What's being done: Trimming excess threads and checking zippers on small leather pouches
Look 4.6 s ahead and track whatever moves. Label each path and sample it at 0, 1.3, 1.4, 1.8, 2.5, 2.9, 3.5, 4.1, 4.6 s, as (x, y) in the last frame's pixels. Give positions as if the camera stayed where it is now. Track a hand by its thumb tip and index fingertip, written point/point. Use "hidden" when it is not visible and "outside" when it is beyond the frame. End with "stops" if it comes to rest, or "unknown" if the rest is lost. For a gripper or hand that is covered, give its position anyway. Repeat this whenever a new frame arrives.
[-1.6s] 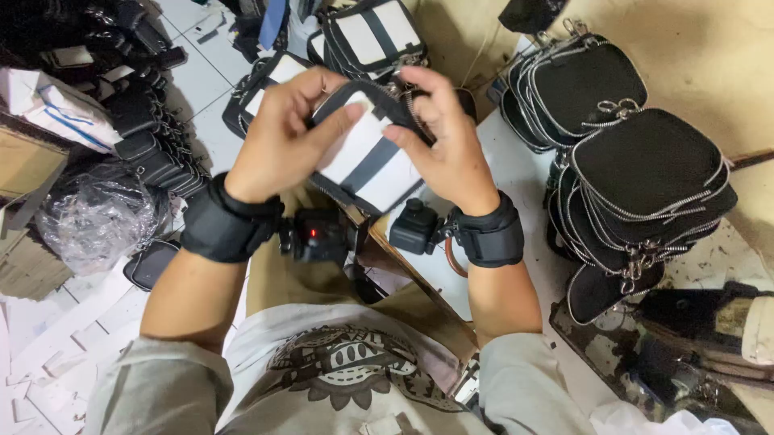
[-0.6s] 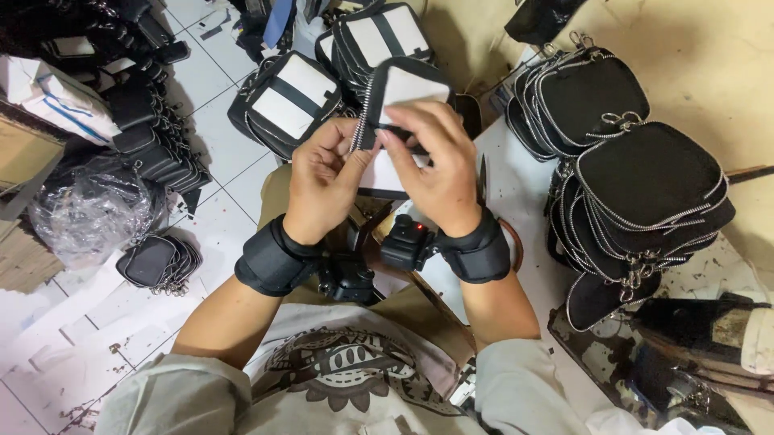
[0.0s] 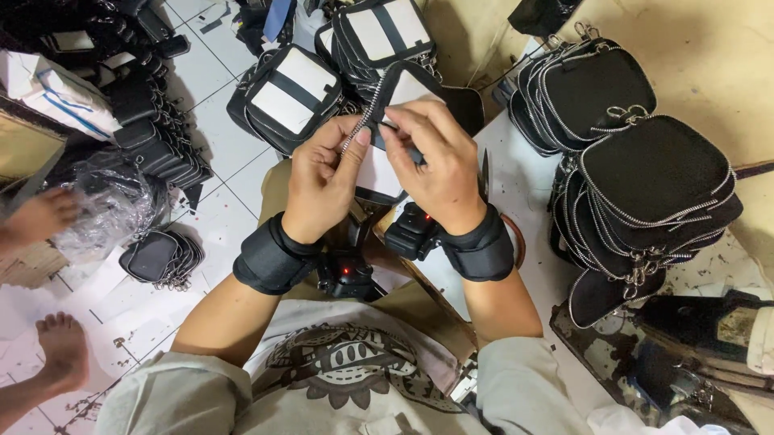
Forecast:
black zippered pouch panel with white striped backing: (393, 133) (383, 148) (383, 151) (377, 154) (380, 157) (381, 160) (380, 163) stops
left hand: (367, 133)/(379, 129) (364, 139)/(376, 136) (363, 140)/(379, 136) (362, 138)/(375, 136) (366, 138)/(379, 139) (370, 140)/(380, 146) (368, 138)/(379, 145) (367, 137)/(376, 144) (365, 134)/(372, 143)
right hand: (383, 122)/(383, 109) (385, 131)/(377, 125) (384, 131)/(375, 126) (391, 127)/(386, 124) (386, 128)/(385, 130) (390, 131)/(385, 133) (391, 131)/(387, 136) (404, 131)/(402, 131) (394, 135)/(394, 143)

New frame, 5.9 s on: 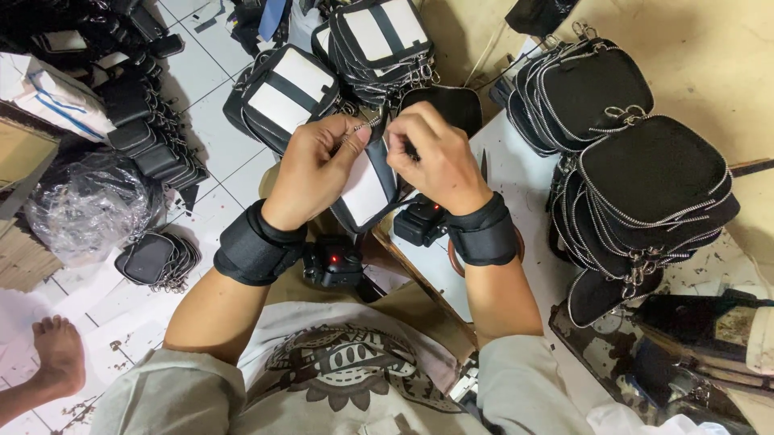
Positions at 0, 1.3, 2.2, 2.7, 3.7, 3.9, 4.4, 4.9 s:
right hand: (394, 135)/(392, 136) (393, 139)/(392, 141) (392, 143)/(395, 139) (390, 139)/(394, 140) (391, 139)/(392, 138) (420, 119)/(424, 114) (386, 146)/(383, 99) (395, 136)/(390, 125)

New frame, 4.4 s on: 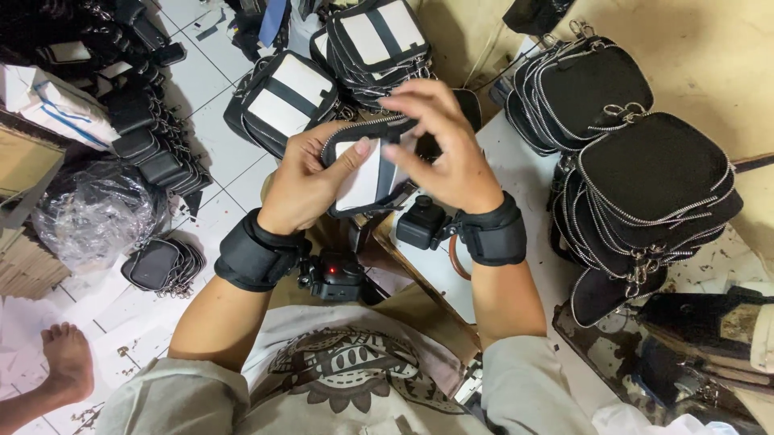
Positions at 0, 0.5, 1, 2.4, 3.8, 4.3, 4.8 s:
black zippered pouch panel with white striped backing: (377, 166) (376, 166) (369, 164) (366, 167) (299, 118) (277, 85) (288, 99)
left hand: (365, 144)/(369, 140) (366, 145)/(370, 137) (368, 140)/(371, 138) (369, 141)/(370, 140) (294, 122)/(300, 112) (250, 62)/(240, 48) (275, 64)/(249, 22)
right hand: (382, 147)/(378, 100) (391, 137)/(386, 126) (392, 132)/(388, 135) (385, 135)/(379, 131) (404, 134)/(404, 121) (436, 135)/(436, 121) (565, 120)/(574, 109)

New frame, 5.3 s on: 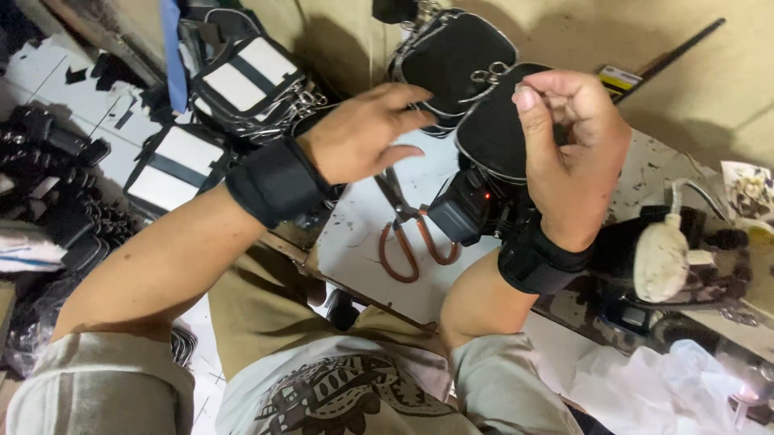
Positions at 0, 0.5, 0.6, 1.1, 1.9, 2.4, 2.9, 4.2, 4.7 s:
black zippered pouch panel with white striped backing: (502, 127) (488, 81) (443, 70) (276, 133) (253, 184) (263, 192) (263, 199) stops
left hand: (416, 150)/(430, 117) (426, 98)/(420, 92) (369, 77)/(359, 72) (224, 165)/(228, 128) (247, 186)/(238, 170) (248, 187)/(243, 171) (249, 189)/(245, 175) (251, 188)/(248, 178) (242, 189)/(242, 179)
right hand: (521, 95)/(529, 85) (560, 88)/(575, 79) (537, 80)/(547, 65) (306, 110)/(291, 64) (245, 158)/(233, 141) (260, 153)/(248, 150) (262, 162)/(253, 164) (259, 163)/(255, 166) (265, 167)/(255, 168)

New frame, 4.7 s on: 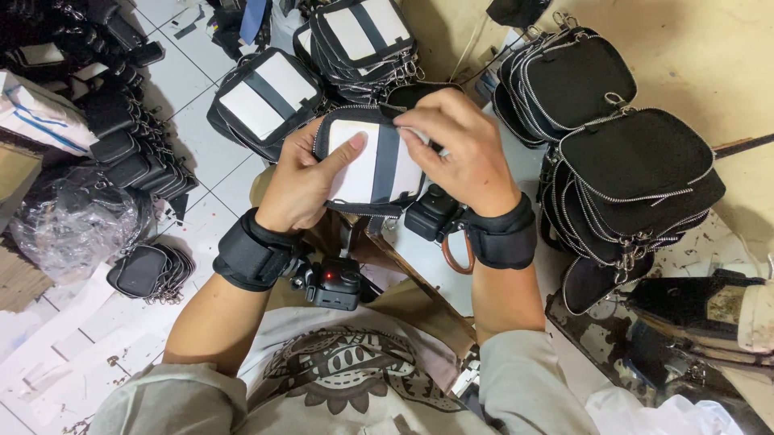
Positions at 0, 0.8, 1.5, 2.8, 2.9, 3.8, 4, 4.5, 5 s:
black zippered pouch panel with white striped backing: (375, 160) (374, 162) (371, 164) (369, 122) (358, 120) (333, 103) (327, 101) stops
left hand: (363, 139)/(361, 129) (355, 142)/(354, 128) (351, 139)/(352, 131) (349, 152)/(355, 146) (345, 147)/(348, 135) (330, 119)/(330, 120) (327, 124)/(327, 118) (328, 120)/(330, 125) (330, 117)/(331, 124)
right hand: (406, 125)/(398, 123) (414, 119)/(406, 116) (413, 119)/(407, 122) (423, 107)/(434, 73) (409, 111)/(416, 83) (381, 157)/(380, 161) (376, 153)/(371, 147) (377, 146)/(375, 134) (383, 138)/(376, 142)

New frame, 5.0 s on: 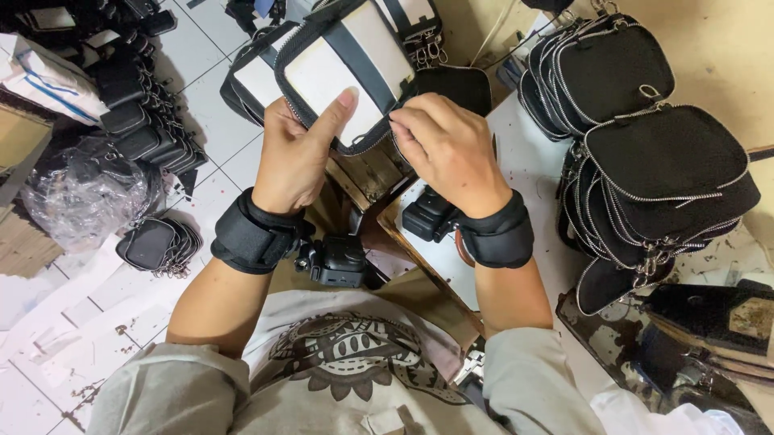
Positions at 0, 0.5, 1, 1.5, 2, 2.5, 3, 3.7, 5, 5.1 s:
black zippered pouch panel with white striped backing: (346, 73) (343, 73) (333, 70) (333, 67) (340, 49) (341, 41) (343, 50) (345, 63) (349, 84) (348, 86)
left hand: (347, 94)/(348, 103) (344, 93)/(343, 94) (337, 87)/(338, 89) (339, 94)/(335, 79) (327, 80)/(332, 80) (354, 107)/(346, 96) (356, 105)/(343, 83) (351, 110)/(342, 87) (345, 120)/(340, 100) (345, 121)/(340, 101)
right hand: (401, 120)/(394, 124) (400, 122)/(395, 128) (440, 101)/(435, 105) (423, 106)/(415, 102) (398, 102)/(401, 99) (361, 134)/(358, 132) (412, 101)/(404, 85) (409, 111)/(395, 105) (396, 127)/(398, 128) (394, 127)/(398, 130)

